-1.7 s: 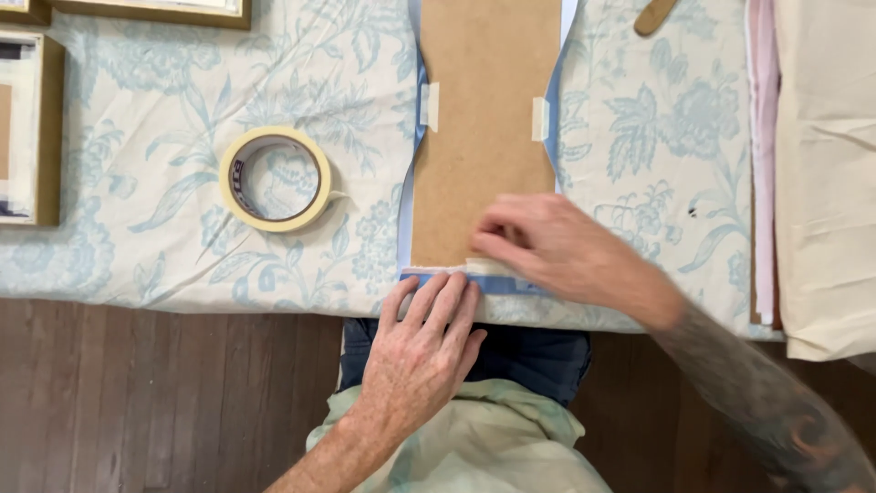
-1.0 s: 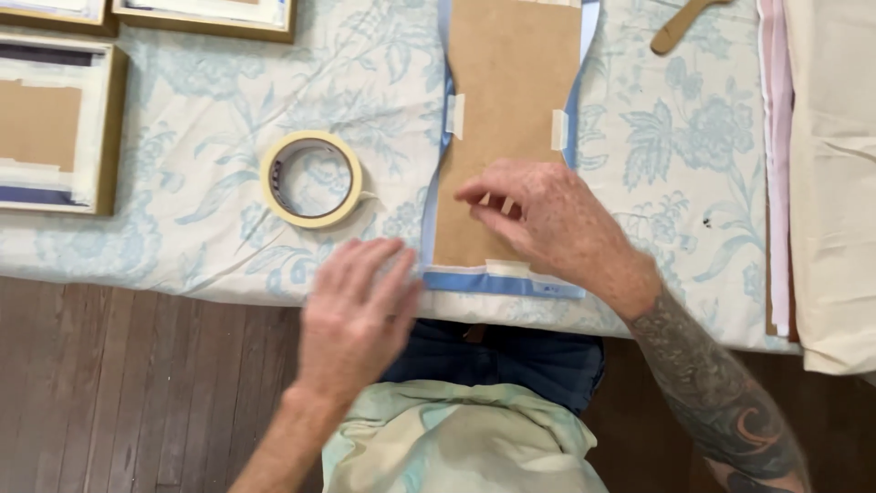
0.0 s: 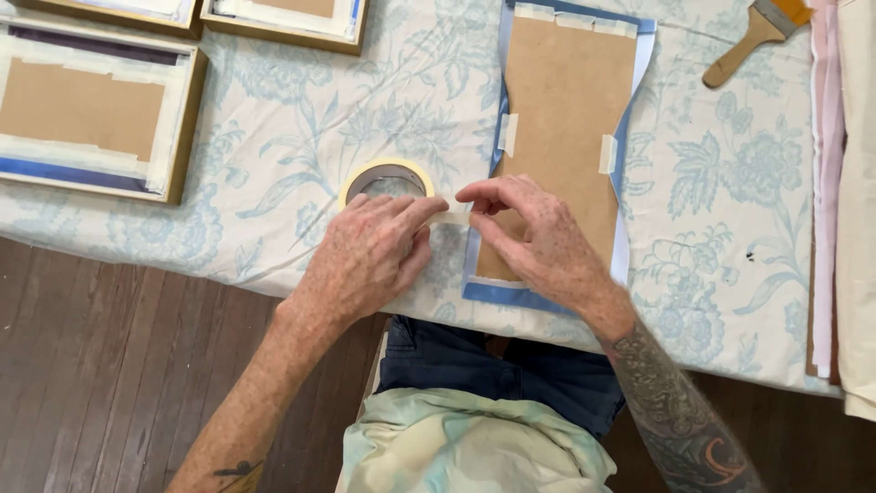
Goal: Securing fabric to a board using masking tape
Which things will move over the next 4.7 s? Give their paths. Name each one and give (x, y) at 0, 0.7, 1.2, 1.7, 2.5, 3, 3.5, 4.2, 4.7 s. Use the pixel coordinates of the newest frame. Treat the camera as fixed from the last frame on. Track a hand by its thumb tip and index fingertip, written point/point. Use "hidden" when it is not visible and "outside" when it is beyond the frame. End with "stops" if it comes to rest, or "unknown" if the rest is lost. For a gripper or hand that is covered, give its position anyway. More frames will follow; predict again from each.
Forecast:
roll of masking tape: (386, 196) (388, 201) (359, 186) stops
strip of masking tape: (453, 214) hidden hidden (598, 294) (583, 292) stops
left hand: (426, 231)/(447, 204) (413, 211)/(426, 203) (417, 206)/(419, 164) (587, 314)/(590, 284) (577, 289)/(579, 268) (567, 286)/(575, 262) (573, 291)/(582, 264) (555, 289)/(574, 271) (558, 297)/(571, 272)
right hand: (469, 220)/(461, 197) (431, 234)/(428, 230) (592, 342)/(609, 285) (618, 305)/(616, 290) (592, 294)/(612, 283) (585, 294)/(609, 280) (582, 293)/(607, 282) (585, 298)/(603, 292) (590, 304)/(599, 289)

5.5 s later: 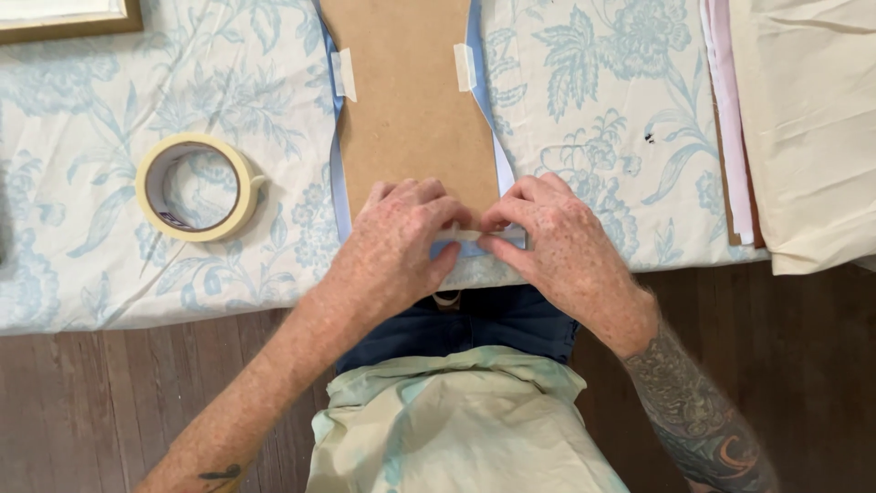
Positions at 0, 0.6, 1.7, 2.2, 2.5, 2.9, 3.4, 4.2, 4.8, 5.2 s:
strip of masking tape: (464, 236) (482, 232) (477, 229) (475, 231) (477, 230) stops
left hand: (455, 252)/(462, 230) (468, 233)/(459, 233) (468, 224)/(455, 220) (465, 215)/(452, 216) (469, 226)/(458, 223) (466, 227)/(453, 226) (467, 220)/(461, 220) (468, 233)/(447, 195) (442, 224)/(460, 201) (472, 279)/(465, 234)
right hand: (489, 240)/(486, 228) (488, 239)/(498, 235) (490, 235)/(503, 232) (489, 233)/(501, 231) (488, 234)/(503, 230) (487, 232)/(505, 229) (487, 232)/(502, 232) (488, 232)/(499, 207) (523, 224)/(502, 215) (508, 255)/(484, 223)

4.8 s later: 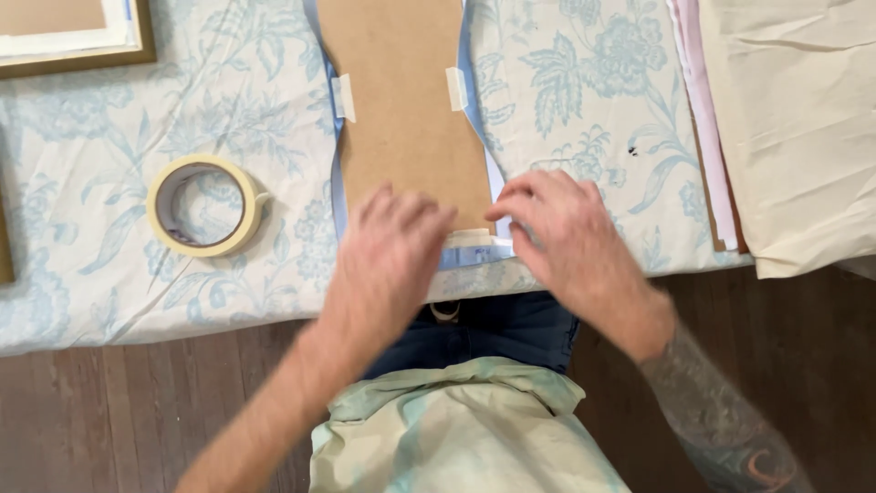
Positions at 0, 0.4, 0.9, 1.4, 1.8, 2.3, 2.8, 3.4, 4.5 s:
left hand: (436, 235)/(453, 212) (467, 287)/(459, 243) (473, 297)/(456, 242) (467, 297)/(450, 250) (472, 299)/(445, 251) (460, 308)/(433, 268) (457, 296)/(430, 253) (269, 255)/(246, 218) (263, 220)/(269, 203)
right hand: (514, 233)/(494, 224) (500, 262)/(476, 233) (481, 282)/(465, 236) (466, 282)/(452, 244) (476, 259)/(457, 243) (457, 245)/(464, 242) (434, 237)/(450, 237) (388, 237)/(367, 199) (267, 216)/(258, 205)

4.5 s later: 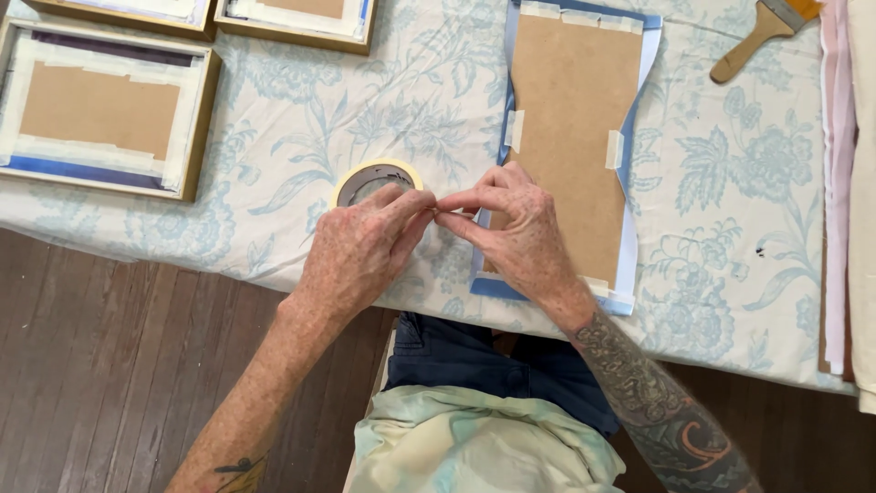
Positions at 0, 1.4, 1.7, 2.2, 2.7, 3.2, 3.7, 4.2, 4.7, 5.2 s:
roll of masking tape: (378, 199) (385, 181) stops
strip of masking tape: (438, 210) (534, 285) (524, 280) stops
left hand: (428, 215)/(437, 202) (530, 287)/(533, 282) (517, 279)/(524, 261) (508, 276)/(522, 250) (507, 272)/(521, 247) (507, 273)/(523, 248) (511, 285)/(502, 268) (513, 274)/(499, 278) (508, 265)/(496, 269) (509, 263)/(499, 262)
right hand: (437, 214)/(437, 203) (534, 294)/(538, 285) (531, 286)/(534, 278) (533, 284)/(542, 255) (536, 285)/(545, 257) (534, 289)/(541, 259) (529, 285)/(530, 270) (533, 283)/(534, 277) stops

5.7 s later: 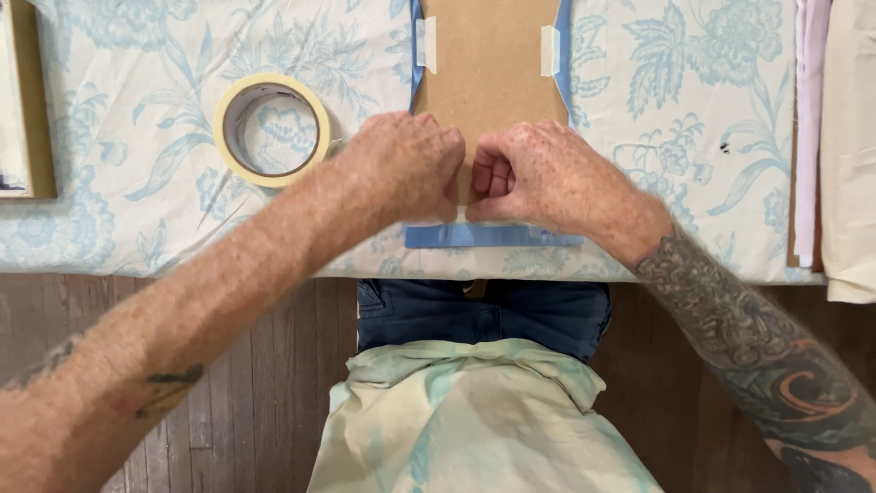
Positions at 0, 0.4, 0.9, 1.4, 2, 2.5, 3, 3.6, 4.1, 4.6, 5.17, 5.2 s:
roll of masking tape: (271, 130) (271, 130) (271, 130) (271, 130) (257, 147) (270, 164) (240, 137) (252, 142) stops
strip of masking tape: hidden hidden hidden hidden (336, 157) (347, 168) (415, 201) (418, 218) (428, 215) stops
left hand: (439, 210)/(432, 203) (429, 183)/(435, 174) (460, 267)/(447, 223) (339, 195)/(312, 145) (316, 174)/(320, 127) (336, 175)/(343, 169) (305, 146)/(303, 127) (433, 237)/(423, 209) (425, 212)/(417, 183) (417, 216)/(428, 175) stops
right hand: (471, 218)/(484, 198) (496, 209)/(496, 202) (499, 247)/(481, 227) (417, 189)/(397, 151) (351, 165)/(339, 141) (349, 170)/(345, 163) (420, 210)/(417, 185) (431, 226)/(426, 219) (433, 219)/(439, 217) (428, 222)/(441, 189) stops

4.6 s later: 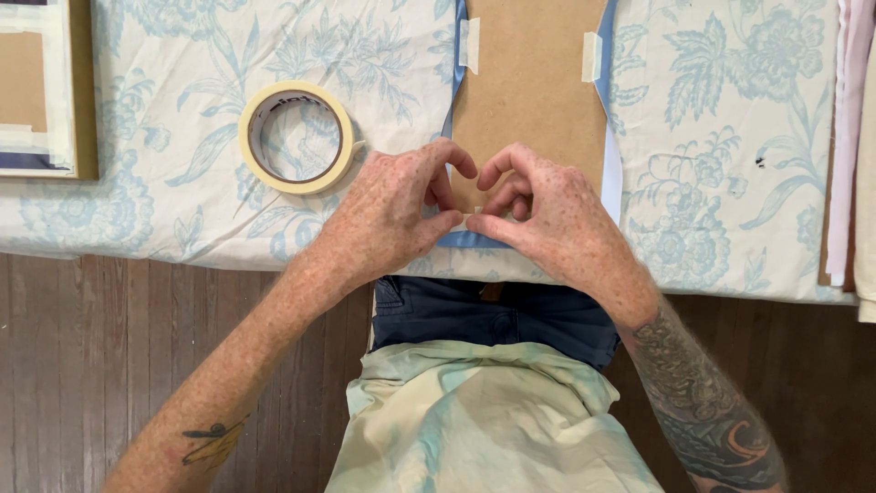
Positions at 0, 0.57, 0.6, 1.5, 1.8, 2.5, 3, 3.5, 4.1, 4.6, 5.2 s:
left hand: (454, 219)/(468, 179) (456, 221)/(470, 181) (456, 221)/(470, 181) (451, 222)/(455, 210) (454, 231)/(456, 216) (448, 239)/(449, 218) (454, 235)/(455, 227) (453, 244)/(447, 226) (461, 224)/(448, 223) (462, 215)/(443, 221) (458, 217)/(441, 224)
right hand: (466, 225)/(481, 194) (463, 226)/(479, 195) (463, 227)/(479, 195) (464, 228)/(480, 211) (485, 219)/(479, 213) (484, 232)/(483, 210) (465, 229)/(468, 215) (465, 226)/(469, 225) (473, 222)/(482, 220) (473, 218)/(485, 215) (475, 221)/(490, 207)

